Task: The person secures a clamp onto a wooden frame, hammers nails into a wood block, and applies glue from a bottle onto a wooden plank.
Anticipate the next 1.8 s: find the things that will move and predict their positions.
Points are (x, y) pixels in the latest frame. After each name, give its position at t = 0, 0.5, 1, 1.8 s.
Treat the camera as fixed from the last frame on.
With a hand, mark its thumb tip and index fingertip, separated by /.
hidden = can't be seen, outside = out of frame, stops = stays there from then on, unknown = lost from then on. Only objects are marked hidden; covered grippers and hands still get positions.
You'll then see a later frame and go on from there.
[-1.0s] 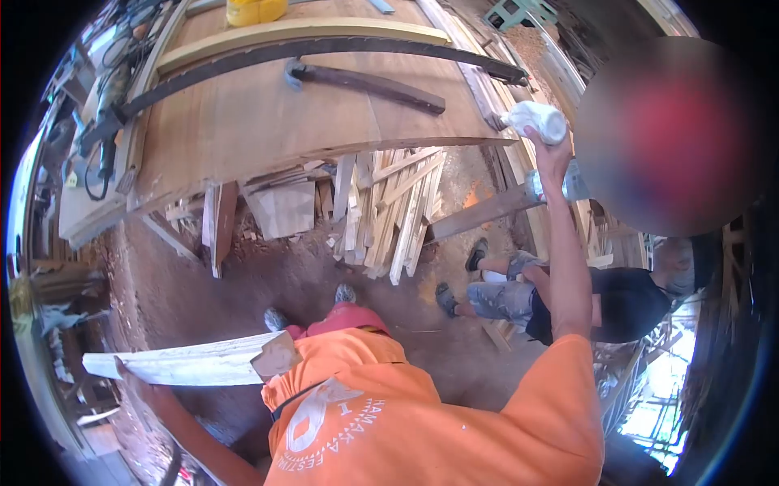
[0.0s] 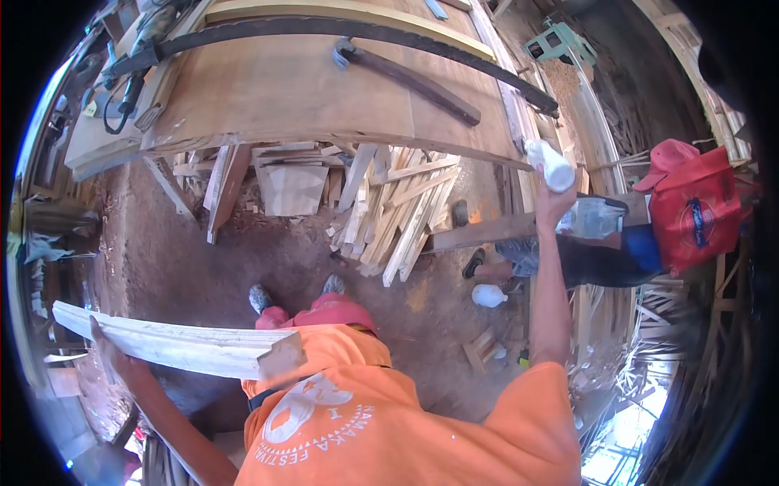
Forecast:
white glue bottle: (551, 165) (529, 177) stops
left hand: (92, 315)/(102, 310) (100, 317)/(101, 305) (110, 321)/(107, 310) (101, 305)/(99, 295)
right hand: (541, 165)/(560, 163) (537, 181)/(541, 166) stops

